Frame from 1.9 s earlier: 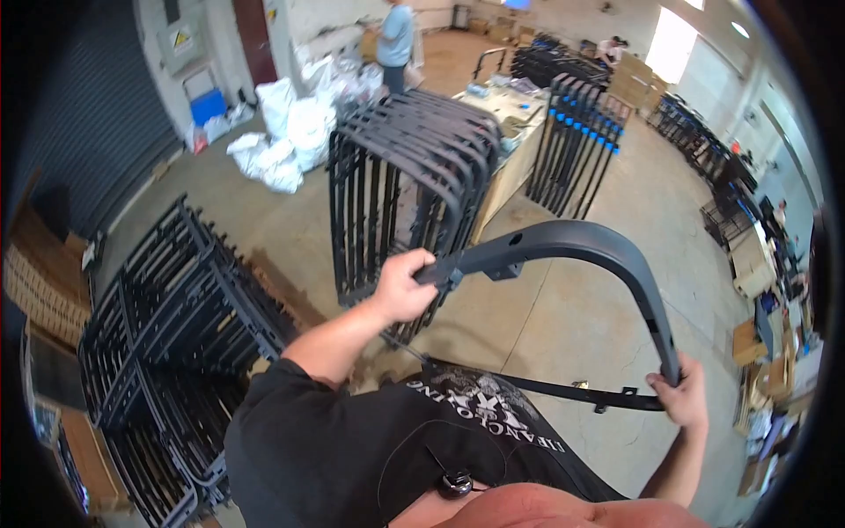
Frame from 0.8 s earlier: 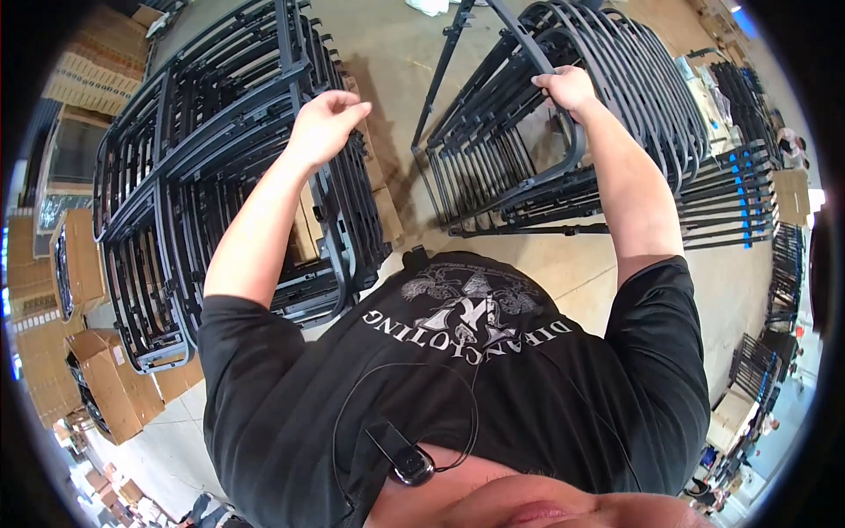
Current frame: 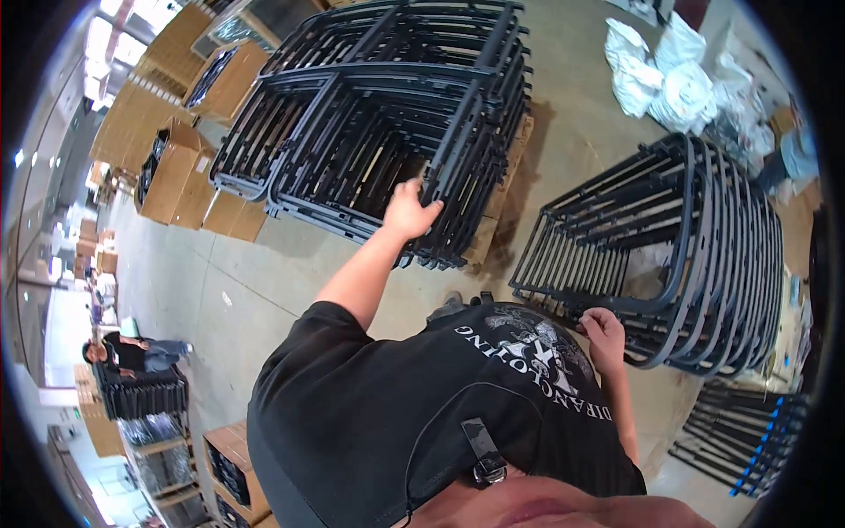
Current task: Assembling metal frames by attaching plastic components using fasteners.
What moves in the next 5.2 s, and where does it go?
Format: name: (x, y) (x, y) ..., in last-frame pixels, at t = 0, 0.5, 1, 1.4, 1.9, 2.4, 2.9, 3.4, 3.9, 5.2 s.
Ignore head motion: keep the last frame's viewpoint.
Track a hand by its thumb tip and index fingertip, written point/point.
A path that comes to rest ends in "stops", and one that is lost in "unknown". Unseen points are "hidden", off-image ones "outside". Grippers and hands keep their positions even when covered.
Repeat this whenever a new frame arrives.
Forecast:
black metal frame: (442, 33) (442, 33) (442, 33) (443, 38) (371, 41) (299, 80) (349, 99) (557, 165) (675, 283) (575, 394)
left hand: (437, 204)/(418, 184) (405, 211)/(390, 186) (375, 226)/(369, 215) (379, 228)/(372, 216) (376, 231)/(368, 220) (269, 156)/(301, 149) (279, 149)/(287, 160) (292, 104)/(297, 127) (292, 181)/(294, 223) (572, 236)/(564, 230)
right hand: (587, 318)/(585, 317) (498, 261)/(498, 261) (491, 78)/(498, 78) (498, 43)/(511, 49) (431, 25)/(436, 30) (315, 116)/(329, 111) (382, 285)/(410, 292) (575, 442)/(569, 439) (557, 445)/(551, 440) outside

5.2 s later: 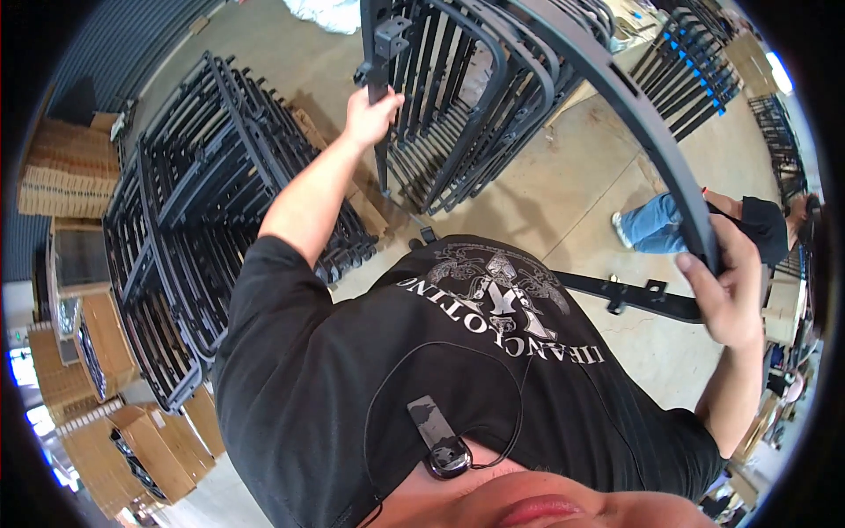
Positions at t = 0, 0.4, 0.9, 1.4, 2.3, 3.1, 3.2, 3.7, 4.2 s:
black metal frame: (541, 172) (457, 121) (446, 113) stops
black metal frame: (224, 251) (224, 251) (224, 251) (224, 251) (213, 272) (156, 274) (147, 280) (120, 364) (297, 121)
left hand: (402, 99)/(393, 102) (364, 83)/(347, 85) (324, 186)/(319, 182) (322, 224)/(307, 214) (281, 293)/(267, 287) (211, 309)/(214, 316) (228, 300)/(229, 307) (317, 265)/(322, 269) (404, 203)/(405, 202)
right hand: (685, 259)/(695, 231) (473, 111)/(490, 112) (476, 65)/(495, 48) (547, 309)/(548, 306) (395, 229)/(393, 228) (163, 226)/(173, 236) (108, 288)/(119, 287) unknown

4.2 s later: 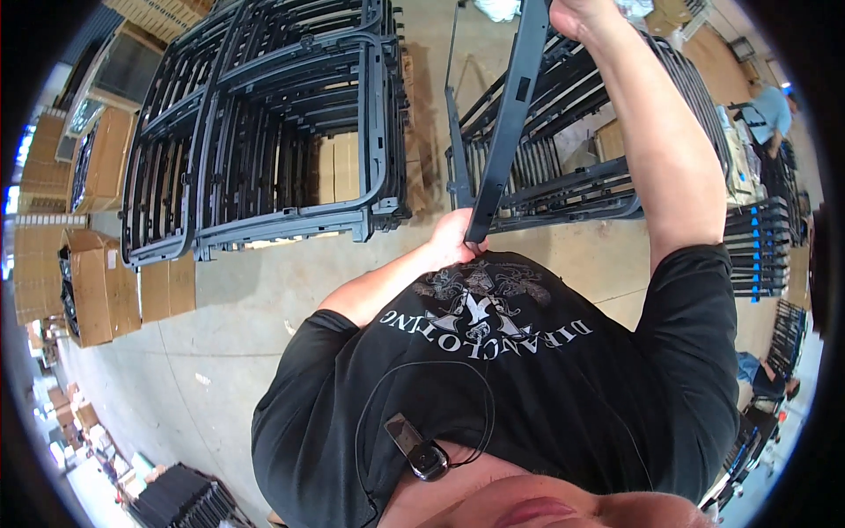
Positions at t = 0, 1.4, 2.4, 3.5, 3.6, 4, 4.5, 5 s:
black metal frame: (495, 106) (544, 118) (527, 138) stops
black metal frame: (165, 185) (165, 185) (171, 186) (227, 101) (232, 95) (245, 54) (467, 26) (709, 374)
left hand: (478, 217)/(480, 217) (582, 162)/(580, 182) (153, 243)/(146, 260) (137, 204)/(153, 205) (156, 189)/(162, 199) (239, 191)/(234, 207) (276, 161)/(264, 149) (604, 492)/(642, 460)
right hand: outside (599, 222)/(599, 217) (371, 192)/(375, 189) (302, 105)/(311, 105) (300, 94)/(307, 96) (108, 61)/(124, 57) (496, 498)/(540, 465) (596, 409)/(585, 408)

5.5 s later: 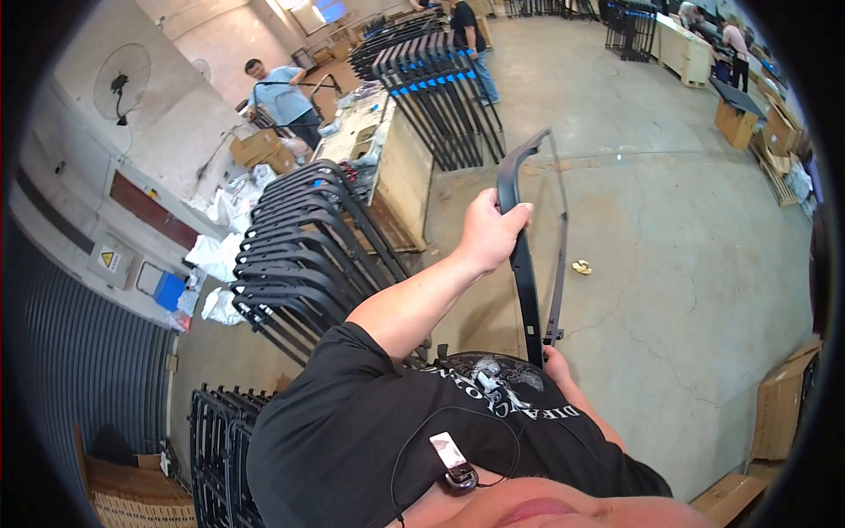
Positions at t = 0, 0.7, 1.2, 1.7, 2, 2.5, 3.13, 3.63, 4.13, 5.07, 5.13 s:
black metal frame: (535, 251) (451, 196) (409, 152) (397, 146) (392, 149) (380, 153) (378, 125) (371, 133) (367, 139) stops
left hand: (528, 207)/(518, 207) (445, 136)/(440, 138) (403, 119)/(390, 126) (376, 162)/(371, 163) (372, 167)/(369, 169) (362, 167)/(362, 171) (347, 147)/(354, 149) (336, 150)/(344, 152) (328, 157)/(333, 159) (341, 133)/(341, 145) (341, 132)/(341, 144)
right hand: (542, 343)/(532, 349) (510, 246)/(502, 254) (422, 153)/(418, 176) (456, 139)/(456, 149) (439, 145)/(442, 152) (406, 103)/(407, 107) (367, 99)/(373, 103) (363, 101)/(365, 106) (356, 106)/(361, 112) (337, 99)/(339, 102) (322, 106)/(324, 110)

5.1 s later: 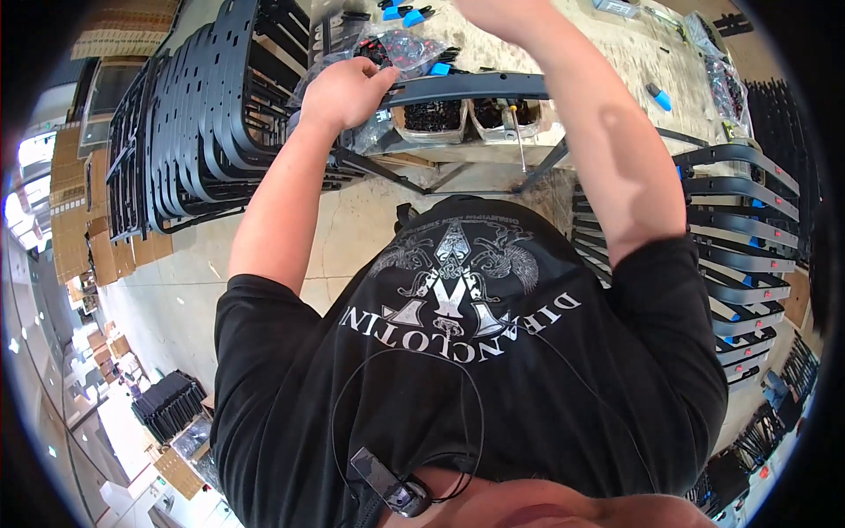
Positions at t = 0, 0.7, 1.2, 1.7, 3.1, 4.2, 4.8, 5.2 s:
black metal frame: (442, 132) (422, 127) stops
handful of small black fasteners: hidden hidden hidden hidden hidden (476, 83) (421, 31) (429, 25)
left hand: (395, 74)/(373, 82) (445, 160)/(444, 151) (514, 129)/(505, 133) (446, 126)/(448, 113) (455, 85)/(452, 77) (478, 83)/(479, 80) (428, 26)/(409, 12) (444, 39)/(423, 15)
right hand: outside (396, 17)/(406, 28) (415, 29)/(430, 31) (410, 40)/(422, 42) outside/(419, 9) (411, 11)/(434, 24) (408, 4)/(407, 28) (414, 1)/(411, 21)

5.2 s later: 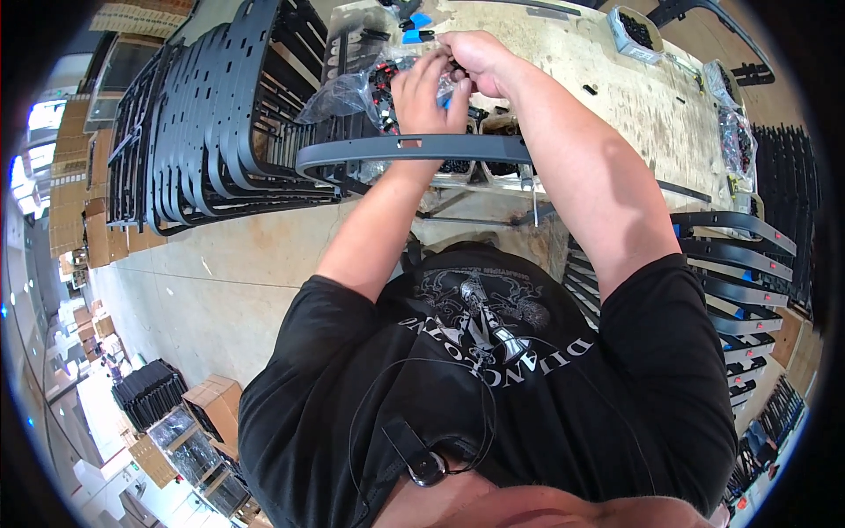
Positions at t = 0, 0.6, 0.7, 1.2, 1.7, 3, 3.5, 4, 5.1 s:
blue and black plastic latch: (416, 36) (416, 36) (416, 36) (420, 32) (432, 33) (445, 172) (462, 172) (553, 214) (589, 237)
blue and black plastic latch: (417, 21) (417, 21) (417, 21) (417, 21) (439, 29) (444, 151) (453, 139) stops
handful of small black fasteners: (452, 66) hidden hidden hidden hidden (594, 286) (599, 279) (583, 251) (591, 221)
left hand: (466, 85)/(447, 57) (383, 49)/(376, 46) (405, 56)/(393, 57) (422, 48)/(404, 33) (438, 51)/(426, 37) (453, 136)/(444, 136) (456, 154)/(451, 148) (533, 216)/(533, 194) (577, 222)/(575, 212)
right hand: (439, 37)/(434, 57) (460, 18)/(470, 33) (473, 19)/(484, 35) (475, 30)/(490, 52) (475, 35)/(486, 52) (601, 264)/(599, 277) (607, 267)/(603, 261) (583, 239)/(576, 231) (594, 204)/(588, 201)

